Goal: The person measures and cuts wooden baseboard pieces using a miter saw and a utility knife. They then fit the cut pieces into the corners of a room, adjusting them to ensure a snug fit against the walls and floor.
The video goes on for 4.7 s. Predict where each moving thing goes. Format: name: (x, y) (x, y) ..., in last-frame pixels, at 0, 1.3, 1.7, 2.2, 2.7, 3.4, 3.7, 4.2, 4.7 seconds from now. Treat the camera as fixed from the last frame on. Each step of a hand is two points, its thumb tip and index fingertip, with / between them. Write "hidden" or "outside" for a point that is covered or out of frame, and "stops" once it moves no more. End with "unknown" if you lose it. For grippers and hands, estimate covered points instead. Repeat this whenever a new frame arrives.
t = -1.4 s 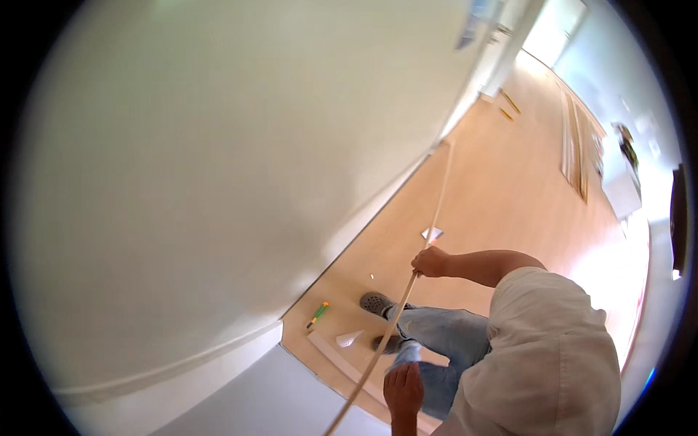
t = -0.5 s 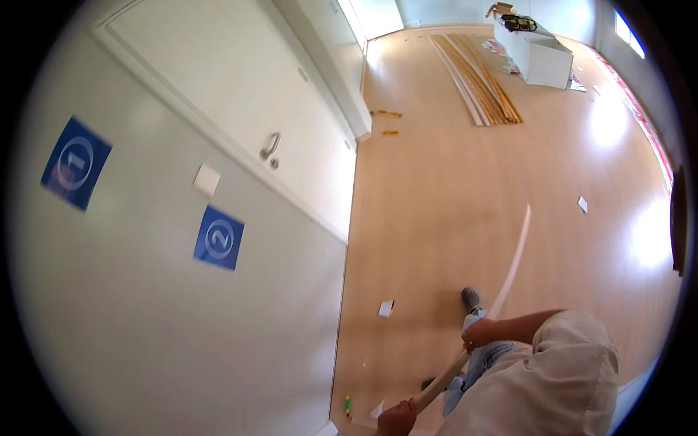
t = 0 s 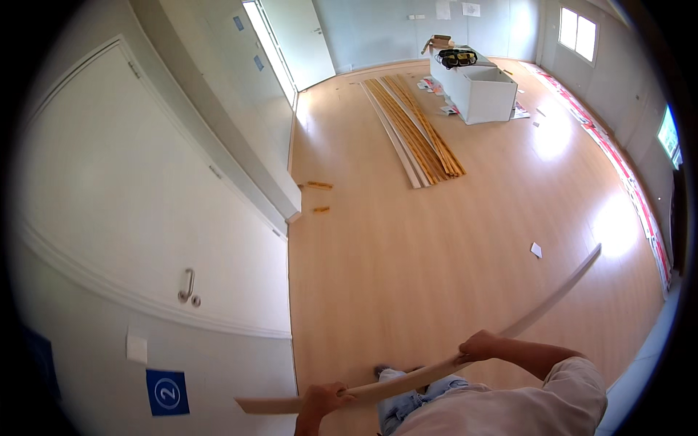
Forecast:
long wooden baseboard: (447, 367) (400, 123) (385, 113) (356, 90) (335, 62) (300, 51) (282, 48) (250, 51) (235, 77)
left hand: (355, 395)/(343, 390) (320, 195)/(322, 200) (306, 144)/(308, 149) (301, 121)/(301, 124) (308, 113)/(309, 113) (288, 74)/(287, 77) (285, 68)/(285, 70) (274, 75)/(274, 78) (248, 72)/(246, 74)
right hand: (455, 365)/(468, 355) (404, 125)/(412, 137) (392, 116)/(399, 124) (364, 88)/(370, 93) (340, 61)/(344, 63) (305, 50)/(308, 51) (286, 48)/(289, 49) (254, 50)/(254, 52) (241, 72)/(241, 72)

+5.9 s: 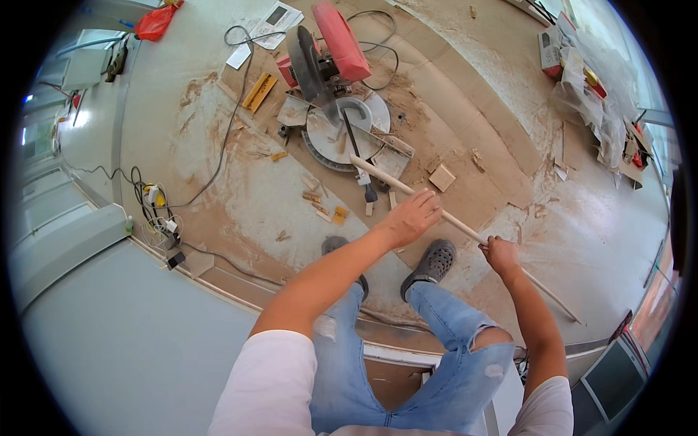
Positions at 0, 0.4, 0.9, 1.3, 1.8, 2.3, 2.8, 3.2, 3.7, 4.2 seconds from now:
long wooden baseboard: (471, 233) (452, 186) (448, 181) (446, 171) (453, 176) (434, 167) (419, 156) stops
red miter saw: (338, 107) (338, 107) (338, 107) (339, 119) (340, 120) (343, 113) (343, 113) (343, 110) (349, 107) (353, 106)
left hand: (426, 220)/(436, 213) (348, 159)/(347, 142) (358, 185)/(346, 177) (384, 191)/(372, 180) (353, 196)/(342, 179) (353, 194)/(346, 179) (359, 194)/(347, 180) (355, 195)/(347, 178) (355, 194)/(349, 177) (365, 193)/(351, 179)
right hand: (482, 246)/(492, 247) (464, 198)/(472, 197) (454, 194)/(463, 189) (453, 187)/(460, 183) (461, 189)/(467, 185) (436, 176)/(440, 164) (419, 164)/(423, 148) stops

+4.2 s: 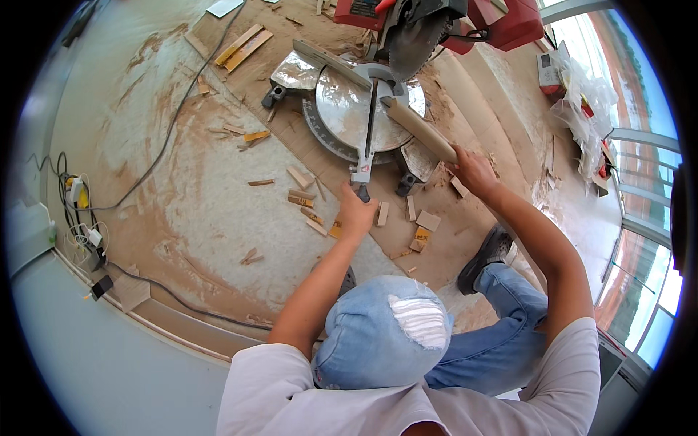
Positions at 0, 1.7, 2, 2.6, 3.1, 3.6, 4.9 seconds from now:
long wooden baseboard: (447, 153) (430, 145) (437, 143) (432, 141) (427, 139) (426, 136) (513, 222)
red miter saw: (372, 83) (366, 76) (368, 79) (382, 77) (386, 71) (410, 80) (392, 74)
left hand: (368, 197)/(348, 179) (369, 198)/(356, 186) (378, 200)/(360, 187) (288, 133)/(282, 123) outside (528, 9)/outside (512, 87)/(502, 59)
right hand: (450, 165)/(452, 146) (429, 156)/(441, 150) (433, 151)/(445, 148) (429, 148)/(439, 144) (427, 147)/(436, 143) (425, 145)/(434, 142) (422, 142)/(430, 140)

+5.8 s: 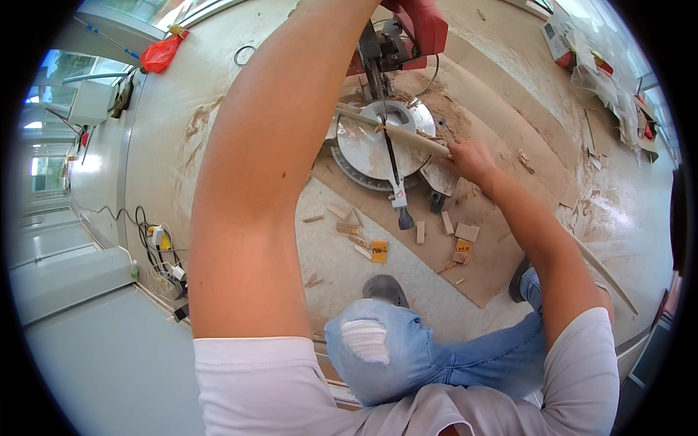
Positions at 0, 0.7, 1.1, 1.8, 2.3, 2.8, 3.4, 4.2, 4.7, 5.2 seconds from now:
long wooden baseboard: (442, 150) (451, 152) (456, 154) (460, 154) (515, 196) hidden hidden hidden hidden hidden
short baseboard piece: hidden (282, 103) (285, 108) (257, 230) (207, 267) hidden hidden hidden hidden hidden
left hand: outside (277, 124)/(275, 115) (284, 129)/(282, 122) (280, 234)/(275, 218) (257, 253)/(247, 231) unknown
right hand: (445, 160)/(455, 155) (455, 162)/(466, 158) (458, 163)/(468, 158) (469, 165)/(471, 149) (523, 209)/(533, 198) unknown

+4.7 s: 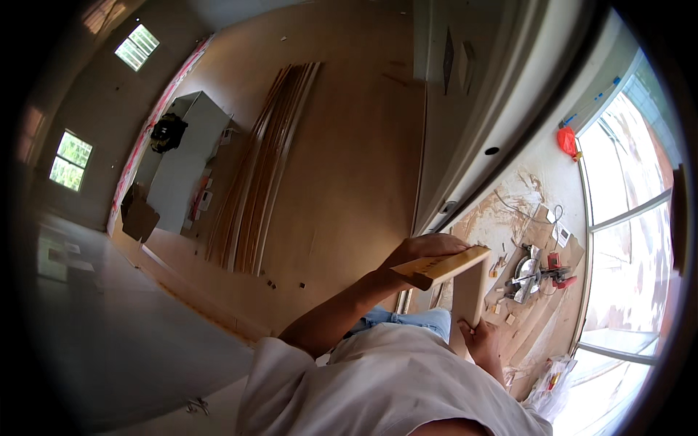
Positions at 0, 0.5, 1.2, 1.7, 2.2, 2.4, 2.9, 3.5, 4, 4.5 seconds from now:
long wooden baseboard: (467, 308) (366, 201) (301, 74) (294, 29) (325, 6) (337, 14) (353, 7) outside outside outside
short baseboard piece: (440, 266) (291, 138) (259, 42) (278, 35) outside outside outside (314, 8) outside outside
left hand: (452, 274)/(463, 252) (307, 131)/(311, 121) (267, 40)/(271, 36) (281, 34)/(286, 34) outside outside outside (314, 8)/(313, 10) outside outside
right hand: (460, 325)/(469, 327) (358, 209)/(377, 221) (298, 75)/(309, 79) (290, 31)/(298, 33) (325, 7)/(330, 10) (334, 18)/(340, 21) (345, 9)/(347, 12) outside outside outside

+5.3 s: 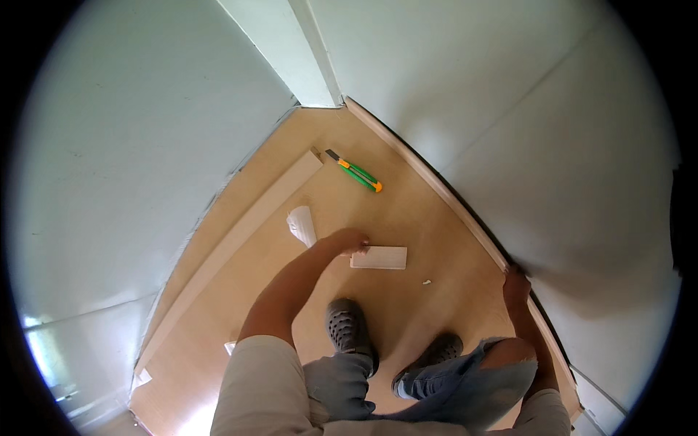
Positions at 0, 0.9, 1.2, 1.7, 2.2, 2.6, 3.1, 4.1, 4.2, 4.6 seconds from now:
long wooden baseboard: (480, 234) (497, 260) (510, 287) (506, 277) (484, 241) (474, 226) (481, 226) (476, 224) stops
short baseboard piece: (378, 257) (368, 253) (361, 249) (360, 254) (352, 240) (348, 217) (307, 164) (325, 113) stops
left hand: (363, 254)/(364, 249) (359, 245)/(360, 237) (347, 244)/(348, 241) (345, 253)/(341, 246) (347, 259)/(349, 214) (347, 232)/(349, 207) (299, 158)/(293, 137) (312, 124)/(305, 121) stops
right hand: (508, 272)/(513, 272) (497, 274)/(499, 268) (507, 283)/(498, 283) (506, 278)/(498, 275) (487, 247)/(478, 251) (493, 240)/(481, 241) (500, 243)/(493, 242) (503, 254)/(492, 257) stops

